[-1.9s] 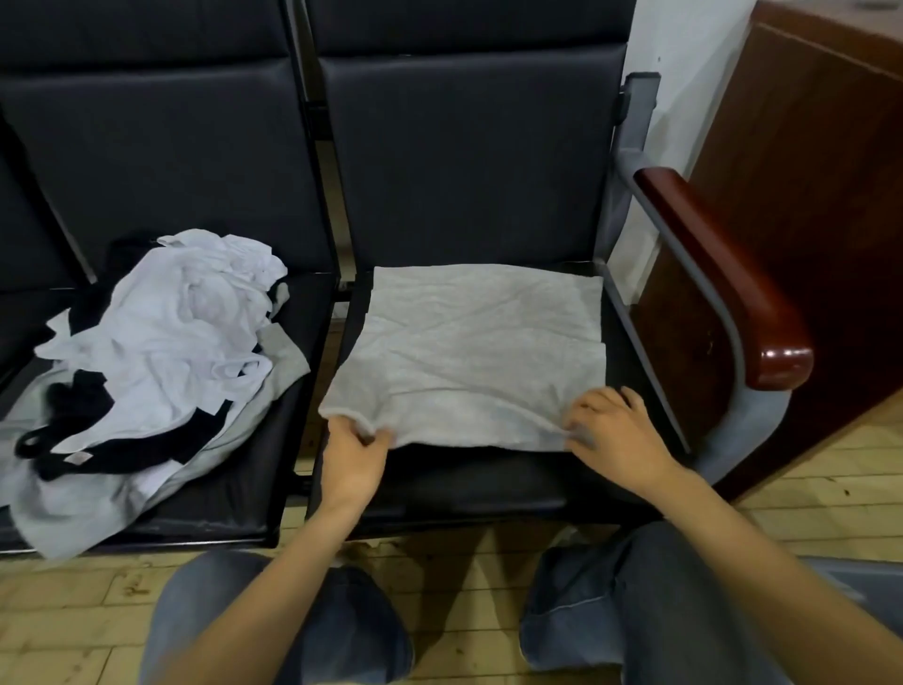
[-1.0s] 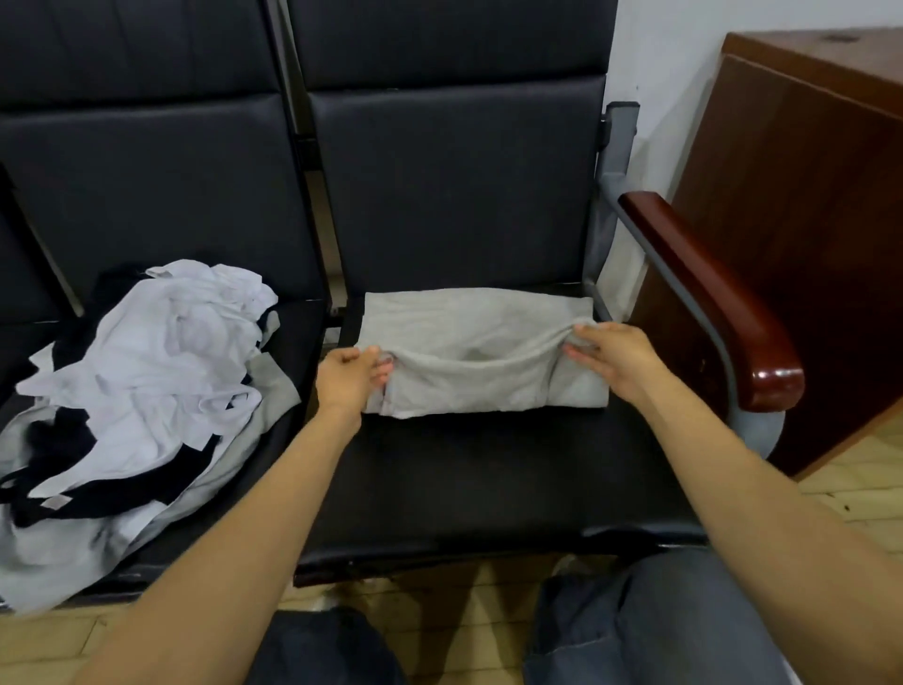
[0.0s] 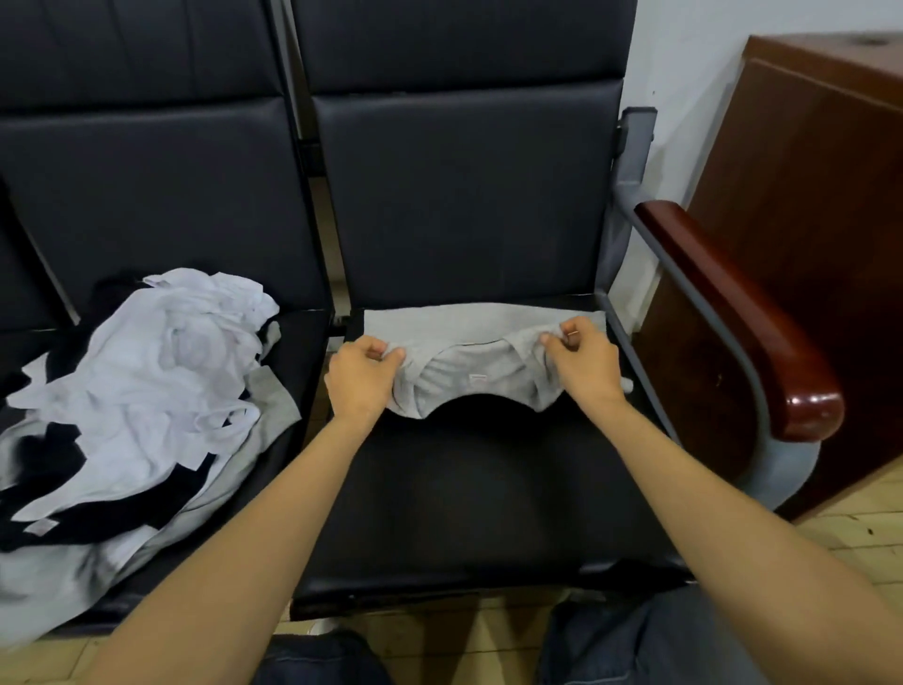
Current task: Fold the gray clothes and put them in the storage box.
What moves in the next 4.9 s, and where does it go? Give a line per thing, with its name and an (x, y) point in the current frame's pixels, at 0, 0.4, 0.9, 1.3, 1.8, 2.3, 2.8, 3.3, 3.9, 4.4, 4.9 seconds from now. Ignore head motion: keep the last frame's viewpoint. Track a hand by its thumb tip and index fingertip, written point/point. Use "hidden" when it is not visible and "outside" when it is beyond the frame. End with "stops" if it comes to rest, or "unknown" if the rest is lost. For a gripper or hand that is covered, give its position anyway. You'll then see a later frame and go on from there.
gray tank top: (477, 359) (489, 398) (528, 570) (503, 629) (500, 479) (490, 467) (494, 564) (494, 590) (484, 404) (487, 430) (480, 412)
left hand: (398, 346)/(387, 354) (391, 389)/(384, 393) (359, 585)/(363, 544) (326, 677)/(318, 630) (395, 380)/(387, 308) (379, 392)/(375, 379) (333, 530)/(343, 483) (288, 456)/(279, 423) (374, 264)/(376, 265) (405, 318)/(401, 320) (437, 428)/(432, 425)
right hand: (548, 333)/(558, 342) (567, 380)/(567, 369) (723, 569)/(706, 545) (694, 647)/(692, 630) (602, 362)/(607, 333) (605, 346)/(602, 344) (655, 422)/(661, 428) (682, 426)/(675, 420) (559, 252)/(561, 254) (538, 321)/(543, 326) (554, 411)/(561, 398)

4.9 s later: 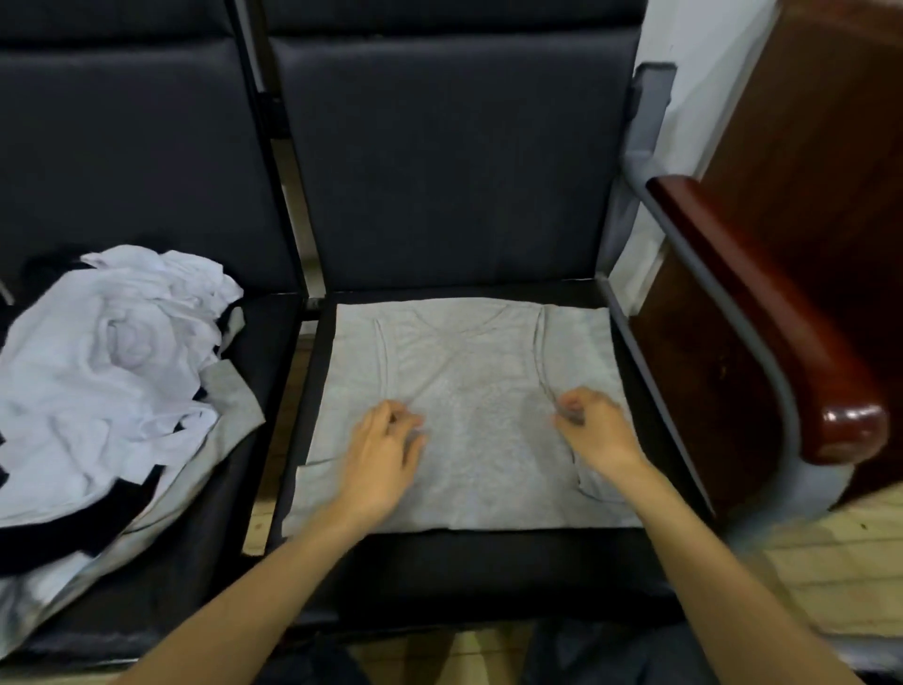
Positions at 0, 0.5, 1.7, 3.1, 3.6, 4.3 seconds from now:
gray tank top: (468, 415) (472, 419) (478, 425) (455, 435) (456, 424) (462, 419)
left hand: (419, 436)/(414, 431) (451, 518)/(430, 445) (396, 411)/(378, 424) (345, 468)/(323, 470) (328, 474)/(293, 464) (346, 447)/(333, 449)
right hand: (551, 416)/(559, 401) (631, 471)/(623, 475) (531, 499)/(522, 436) (400, 319)/(408, 313) (401, 308)/(413, 297) (367, 290)/(369, 297)

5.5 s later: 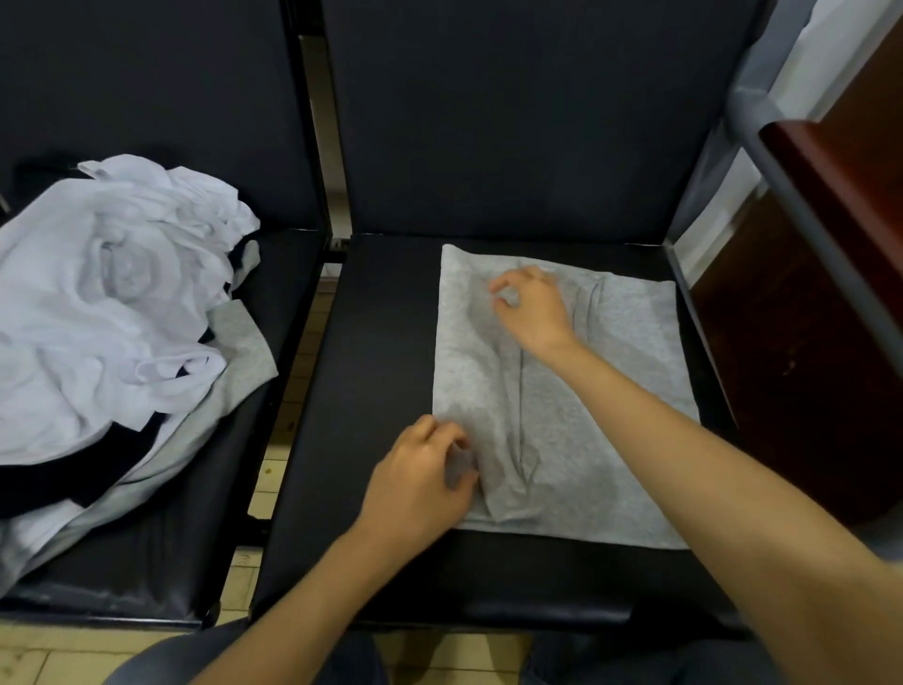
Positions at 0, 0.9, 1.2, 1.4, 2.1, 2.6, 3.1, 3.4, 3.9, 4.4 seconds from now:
gray tank top: (553, 403) (571, 410) (571, 410) (571, 410) (543, 404) (515, 399) (515, 399) (517, 403) (517, 587) (506, 490)
left hand: (479, 460)/(470, 440) (456, 493)/(426, 492) (497, 511)/(478, 498) (599, 506)/(577, 495) (637, 487)/(626, 498) (542, 500)/(539, 454) (454, 545)/(461, 507) (429, 521)/(439, 507) outside (435, 401)/(440, 407)
right hand: (500, 294)/(491, 281) (510, 508)/(517, 502) (543, 463)/(534, 455) (657, 353)/(648, 339) (601, 260)/(600, 258) (518, 290)/(521, 254) (558, 539)/(554, 502) (624, 596)/(607, 563) outside (570, 429)/(558, 412)

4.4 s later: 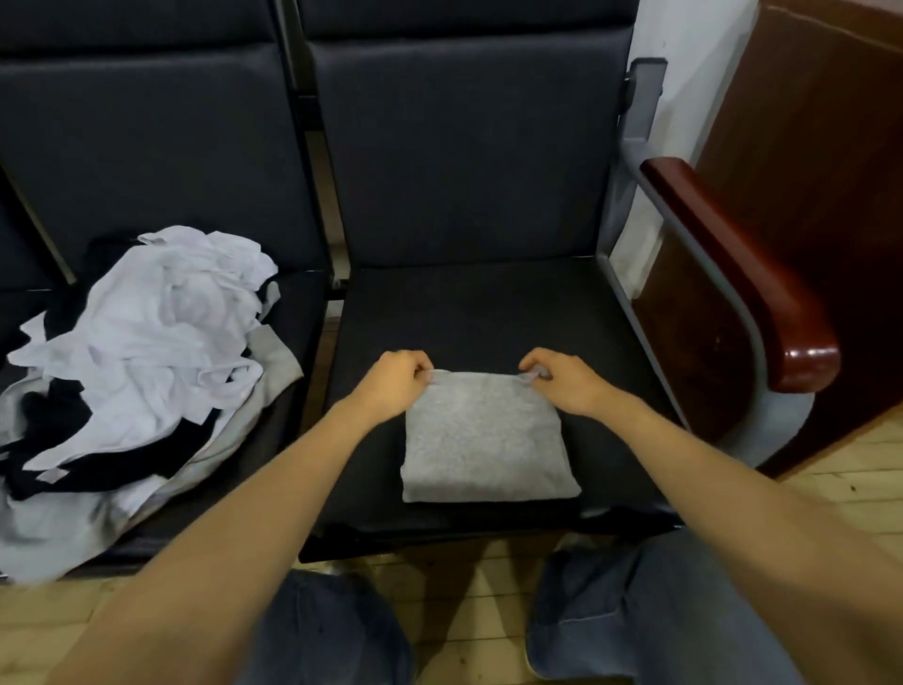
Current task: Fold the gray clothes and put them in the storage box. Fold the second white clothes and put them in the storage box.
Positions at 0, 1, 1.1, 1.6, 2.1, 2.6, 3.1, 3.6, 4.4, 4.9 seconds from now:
gray tank top: (485, 436) (480, 429) (480, 429) (482, 433) (702, 455) outside outside outside hidden hidden
left hand: (425, 372)/(430, 379) (460, 408)/(446, 383) (472, 419)/(450, 383) (439, 420)/(401, 420) (620, 393)/(631, 339) outside outside outside (404, 413)/(405, 384) (125, 373)/(100, 340)
right hand: (525, 382)/(517, 373) (505, 399)/(507, 384) (489, 412)/(502, 380) (538, 407)/(563, 404) (779, 433)/(824, 374) outside outside outside (494, 400)/(482, 366) (203, 344)/(218, 307)

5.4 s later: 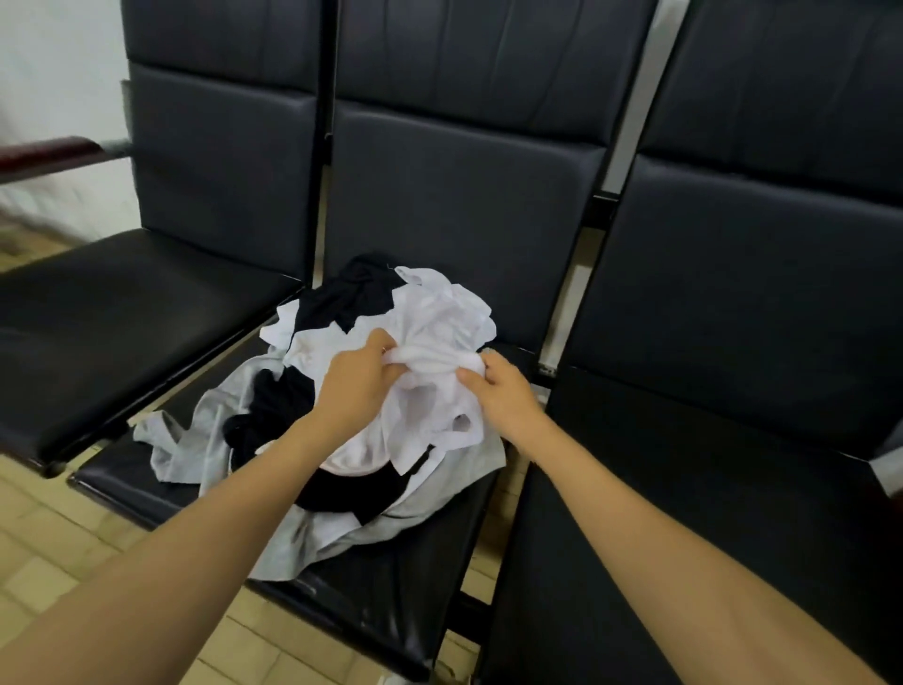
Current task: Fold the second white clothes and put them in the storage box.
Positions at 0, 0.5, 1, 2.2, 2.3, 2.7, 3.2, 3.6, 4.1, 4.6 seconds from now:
white tank top: (430, 379) (636, 514) (656, 577) (648, 536) (661, 545) (688, 569) (694, 568) (669, 553) (665, 545) (658, 536)
left hand: (405, 358)/(392, 356) (780, 493)/(753, 472) (710, 659)/(678, 581) (804, 671)/(773, 631) outside/(784, 672) outside (639, 592)/(626, 547) (604, 588)/(604, 519) (572, 492)/(564, 459) (584, 559)/(571, 494)
right hand: (459, 370)/(464, 379) (842, 471)/(830, 476) outside outside outside outside outside outside/(744, 653) (804, 606)/(792, 575) (808, 646)/(824, 589)

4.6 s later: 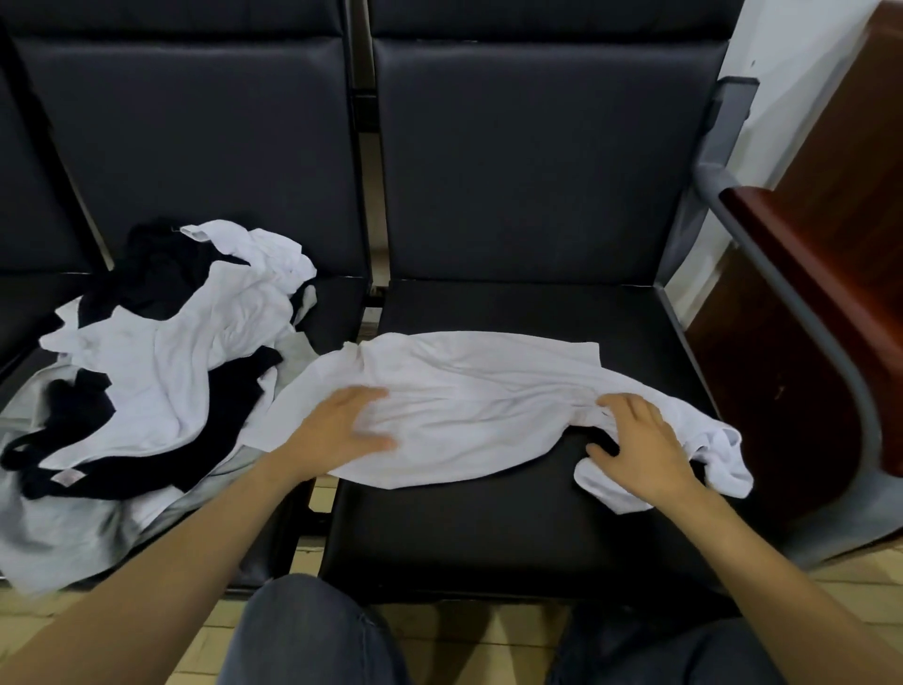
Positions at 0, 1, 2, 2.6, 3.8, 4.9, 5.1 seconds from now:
white tank top: (473, 403) (476, 442) (512, 414) (499, 421) (523, 456) (534, 434) (533, 430)
left hand: (401, 444)/(390, 394) (397, 208)/(405, 219) (474, 403)/(471, 361) (462, 450)/(449, 414) (491, 423)/(475, 384) (459, 346)/(451, 322) (458, 360)/(442, 333)
right hand: (586, 443)/(596, 396) (656, 374)/(642, 377) (565, 423)/(553, 412) (639, 389)/(632, 394) (582, 359)/(580, 354) (603, 369)/(616, 356) (592, 371)/(608, 348)

